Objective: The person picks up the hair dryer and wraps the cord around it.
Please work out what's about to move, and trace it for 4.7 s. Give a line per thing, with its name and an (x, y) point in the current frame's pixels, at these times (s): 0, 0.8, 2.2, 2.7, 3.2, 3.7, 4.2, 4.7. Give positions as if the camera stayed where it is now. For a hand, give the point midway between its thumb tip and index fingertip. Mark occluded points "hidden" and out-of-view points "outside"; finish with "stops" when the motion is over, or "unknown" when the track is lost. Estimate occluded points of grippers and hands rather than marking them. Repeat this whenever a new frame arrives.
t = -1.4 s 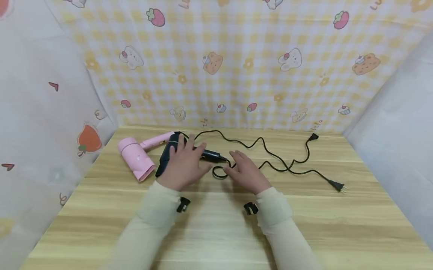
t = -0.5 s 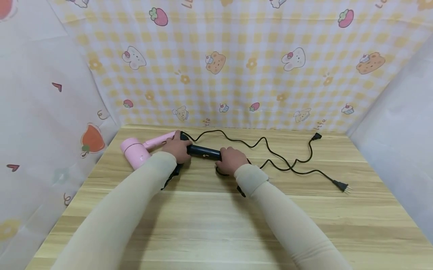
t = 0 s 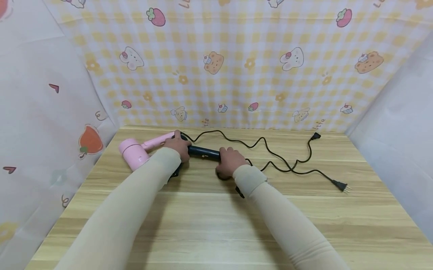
black hair dryer with cord: (193, 150) (194, 148) (174, 126) (187, 134) (193, 141) (195, 144) (197, 148) (198, 148)
left hand: (186, 149) (187, 146) (164, 125) (179, 132) (184, 138) (187, 142) (189, 144) (190, 146)
right hand: (216, 161) (223, 160) (254, 142) (233, 153) (234, 166) (240, 152) (245, 143) (244, 148)

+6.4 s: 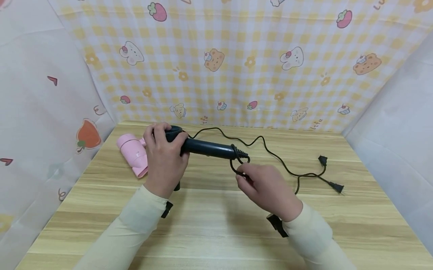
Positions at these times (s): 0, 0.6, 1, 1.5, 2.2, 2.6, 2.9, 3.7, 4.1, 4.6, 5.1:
black hair dryer with cord: (191, 146) (194, 147) (195, 147) (196, 147) (191, 141) (191, 144) (192, 147) (198, 152) (198, 151) (194, 149) (190, 148)
right hand: (237, 179) (243, 152) (244, 145) (239, 150) (229, 174) (233, 183) (241, 180) (242, 145) (237, 148) (231, 167) (230, 180)

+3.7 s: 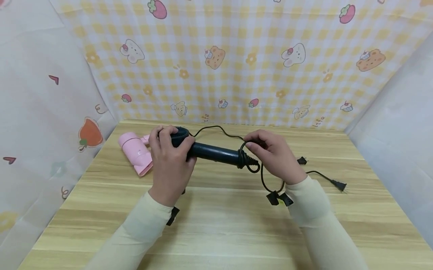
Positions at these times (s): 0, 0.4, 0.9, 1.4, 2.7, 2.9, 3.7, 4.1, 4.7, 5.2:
black hair dryer with cord: (198, 150) (198, 150) (195, 147) (190, 146) (200, 155) (200, 154) (189, 147) (188, 147) (195, 152) (198, 154)
left hand: (191, 146) (191, 146) (188, 144) (183, 143) (194, 151) (193, 151) (181, 144) (181, 145) (188, 149) (192, 151)
right hand: (243, 143) (238, 147) (232, 165) (231, 178) (240, 151) (238, 152) (225, 174) (227, 178) (234, 166) (237, 152)

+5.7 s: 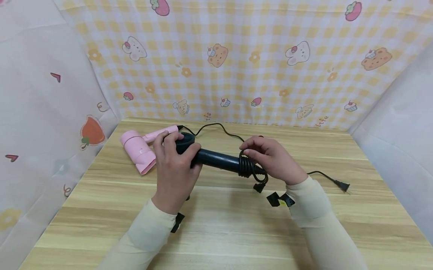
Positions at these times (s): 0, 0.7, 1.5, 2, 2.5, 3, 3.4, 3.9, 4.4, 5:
black hair dryer with cord: (203, 156) (200, 152) (193, 146) (195, 148) (199, 153) (201, 155) (202, 157) (201, 154) (200, 150) (199, 147)
left hand: (196, 152) (192, 148) (186, 143) (188, 145) (193, 150) (195, 152) (195, 153) (195, 150) (192, 147) (193, 144)
right hand: (241, 151) (235, 169) (229, 180) (236, 175) (237, 159) (242, 150) (244, 151) (238, 162) (233, 167) (228, 169)

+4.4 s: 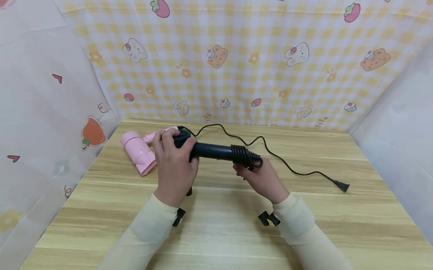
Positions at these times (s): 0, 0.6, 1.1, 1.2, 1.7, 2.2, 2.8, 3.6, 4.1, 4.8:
black hair dryer with cord: (200, 150) (199, 147) (204, 150) (205, 151) (207, 157) (208, 160) stops
pink hair dryer with cord: (143, 145) (143, 145) (143, 145) (143, 145) (143, 145) (143, 145) (143, 145) (143, 145) (147, 142) (163, 125)
left hand: (192, 147) (193, 145) (200, 150) (201, 151) (202, 156) (203, 156) (205, 153) (141, 131) (146, 140) (158, 127)
right hand: (233, 167) (228, 170) (229, 172) (230, 172) (229, 179) (228, 186) (229, 183) (213, 136) (211, 133) (214, 125)

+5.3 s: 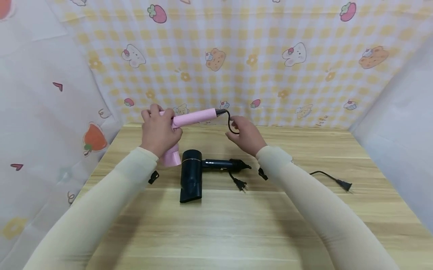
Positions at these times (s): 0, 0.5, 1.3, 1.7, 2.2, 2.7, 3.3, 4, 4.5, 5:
pink hair dryer with cord: (175, 124) (190, 130) (190, 130) (193, 135) (197, 140) (197, 140) (194, 138) stops
left hand: (173, 124) (189, 130) (187, 130) (190, 134) (195, 139) (195, 140) (191, 139) (188, 138) stops
right hand: (226, 126) (238, 124) (234, 150) (235, 151) (242, 134) (246, 130) (242, 147) (237, 163) (242, 161) (240, 150)

